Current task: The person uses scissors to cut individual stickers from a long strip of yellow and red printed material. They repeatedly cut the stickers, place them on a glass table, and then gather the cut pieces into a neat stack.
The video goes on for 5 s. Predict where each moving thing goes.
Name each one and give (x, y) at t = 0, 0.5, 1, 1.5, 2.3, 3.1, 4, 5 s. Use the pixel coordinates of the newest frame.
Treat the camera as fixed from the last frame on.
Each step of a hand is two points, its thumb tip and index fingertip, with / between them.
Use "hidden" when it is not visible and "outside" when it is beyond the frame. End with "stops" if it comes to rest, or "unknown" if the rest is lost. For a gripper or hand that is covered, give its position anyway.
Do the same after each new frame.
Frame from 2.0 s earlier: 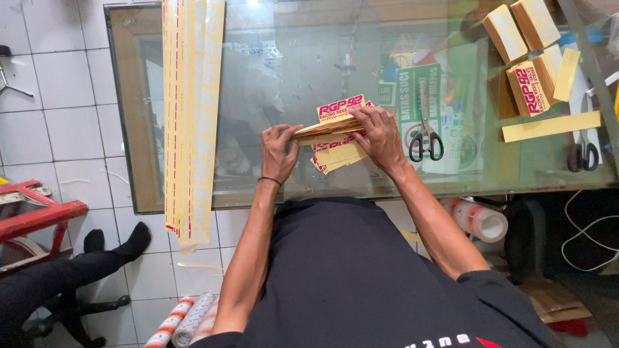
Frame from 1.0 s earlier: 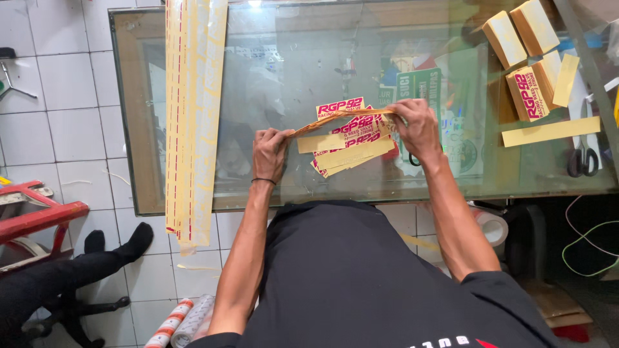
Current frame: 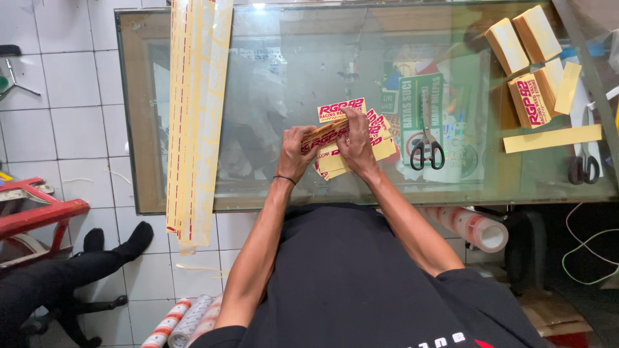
stack of yellow and red stickers: (324, 135) (320, 125) (319, 133) (324, 130) (321, 127) (313, 144) (290, 164) (280, 166)
left hand: (315, 146)/(313, 128) (312, 139)/(298, 115) (311, 144)/(310, 128) (309, 149)/(308, 130) (309, 145)/(312, 130) (309, 145)/(296, 121) (278, 142)/(292, 143) (263, 144)/(274, 141)
right hand: (347, 137)/(341, 108) (340, 141)/(338, 99) (330, 123)/(329, 122) (346, 127)/(346, 120) (336, 138)/(331, 104) (324, 160)/(323, 142) (353, 156)/(354, 148) (313, 139)/(315, 136)

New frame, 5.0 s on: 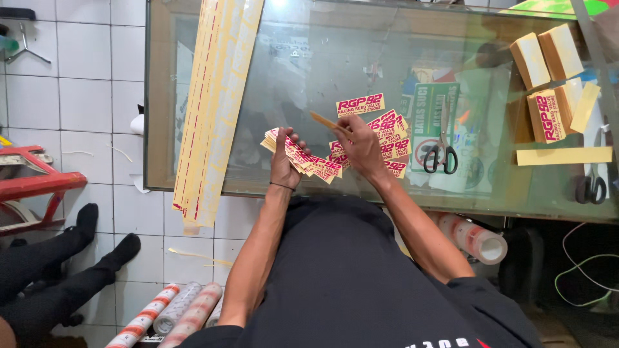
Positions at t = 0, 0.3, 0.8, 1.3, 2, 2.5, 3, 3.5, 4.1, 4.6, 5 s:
stack of yellow and red stickers: (295, 155) (292, 147) (304, 156) (310, 152) (302, 144) (275, 145) stops
bunch of loose yellow and red stickers: (379, 141) (379, 141) (379, 141) (379, 141) (379, 141) (379, 141) (375, 151) (370, 156) (373, 160) (365, 158) (362, 162)
left hand: (281, 131)/(292, 129) (279, 133)/(291, 130) (290, 130)/(298, 129) (282, 131)/(300, 136) (312, 141)/(305, 131) (288, 138)/(289, 140) stops
right hand: (334, 130)/(337, 128) (303, 170)/(301, 152) (341, 184)/(346, 146) (329, 180)/(337, 149) (363, 163)/(369, 130) (366, 118)/(368, 106) (372, 117)/(375, 101) (368, 146)/(370, 127) (375, 150)/(370, 129) (373, 173)/(371, 132) (375, 170)/(375, 145)

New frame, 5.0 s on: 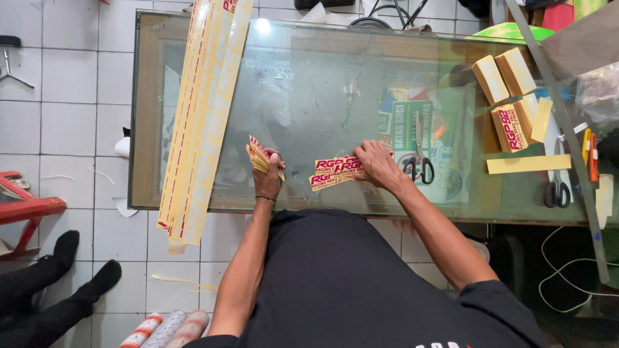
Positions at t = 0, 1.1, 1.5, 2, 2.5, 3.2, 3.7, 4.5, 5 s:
stack of yellow and red stickers: (261, 157) (263, 158) (265, 156) (319, 162) (324, 164) (286, 152) (274, 157) (282, 155) (305, 159)
bunch of loose yellow and red stickers: (343, 170) (350, 171) (350, 157) (351, 161) (358, 161) (329, 163) (337, 153) (321, 152) hidden
left hand: (276, 153)/(278, 153) (278, 155)/(279, 155) (280, 155)/(282, 152) (318, 174)/(317, 155) (324, 175)/(320, 162) (301, 160)/(302, 147) (289, 152)/(288, 148) (295, 150)/(293, 137) (317, 154)/(326, 152)
right hand: (358, 181)/(357, 157) (360, 181)/(359, 167) (357, 160)/(355, 155) (355, 166)/(349, 158) (355, 174)/(369, 142) (341, 174)/(340, 155) (348, 165)/(345, 157) (326, 172)/(328, 152) (315, 176)/(308, 159)

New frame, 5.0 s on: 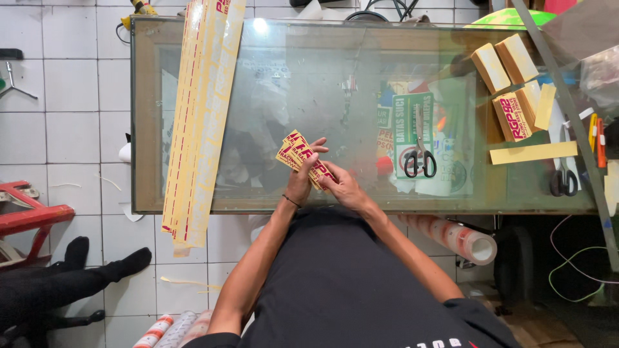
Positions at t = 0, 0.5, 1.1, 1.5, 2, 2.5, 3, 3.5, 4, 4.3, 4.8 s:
stack of yellow and red stickers: (305, 159) (325, 152) (333, 158) (334, 155) (334, 154) (331, 155) (339, 156) (333, 156) (338, 161) (338, 162) (331, 163)
left hand: (316, 154)/(325, 152) (322, 165)/(299, 131) (333, 168)/(325, 141) (327, 162)/(327, 146) (325, 162)/(322, 143) (331, 164)/(327, 140) (339, 166)/(340, 153) (338, 166)/(338, 155) (326, 171)/(328, 157) stops
right hand: (315, 176)/(308, 160) (348, 164)/(337, 146) (339, 172)/(349, 133) (349, 165)/(339, 145) (341, 174)/(329, 146) (338, 166)/(336, 146) (357, 174)/(362, 138) (345, 167)/(334, 146) (351, 169)/(347, 152) (352, 171)/(348, 154) (351, 172)/(341, 148)

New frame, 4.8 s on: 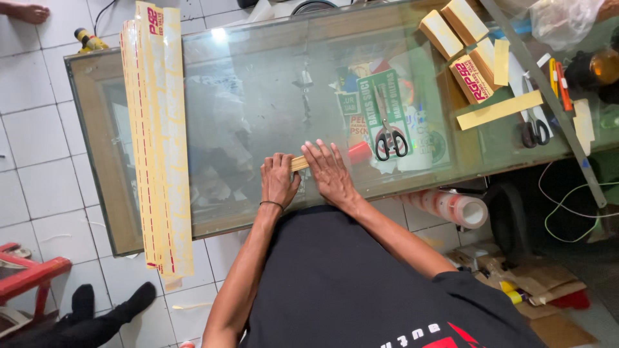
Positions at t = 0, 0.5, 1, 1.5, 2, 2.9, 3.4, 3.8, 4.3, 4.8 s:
stack of yellow and red stickers: (301, 163) (331, 181) (347, 175) (398, 125) (453, 82) (460, 77) (446, 109) stops
black-handled scissors: (387, 130) (387, 130) (387, 130) (387, 130) (387, 130) (387, 130) (387, 130) (391, 153) (389, 142) (390, 140)
long yellow sticker strip: (178, 145) (178, 145) (178, 145) (178, 145) (178, 145) (178, 145) (178, 145) (178, 145) (186, 131) (191, 140)
left hand: (296, 176)/(293, 162) (324, 192)/(314, 186) (341, 180)/(331, 181) (337, 129)/(337, 122) (286, 140)/(293, 136) (278, 141)/(288, 137) (241, 134)/(236, 131) (185, 160)/(163, 148) (190, 171)/(176, 163) (195, 176)/(191, 173)
right hand: (318, 169)/(301, 148) (338, 199)/(327, 170) (347, 188)/(345, 168) (383, 147)/(395, 135) (440, 100)/(453, 94) (454, 87)/(467, 77) (404, 151)/(421, 139) (383, 169)/(399, 154) (381, 160)/(396, 143) (384, 154)/(397, 138)

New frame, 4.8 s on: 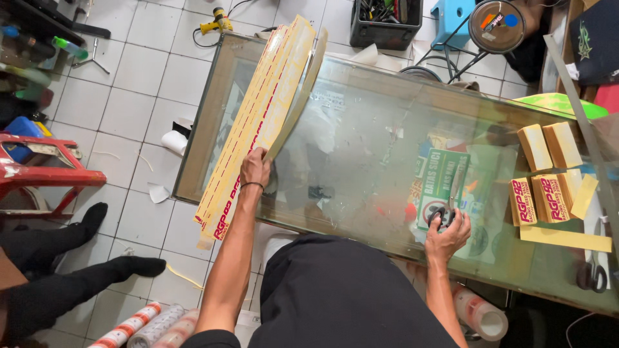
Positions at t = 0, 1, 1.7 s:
black-handled scissors: (448, 208) (392, 210) (396, 210)
long yellow sticker strip: (282, 130) (274, 158) (260, 159)
left hand: (270, 161)/(268, 157) (254, 194)/(259, 186) (254, 189)/(248, 190)
right hand: (438, 218)/(457, 209) (394, 224)/(406, 215) (406, 223)/(421, 211)

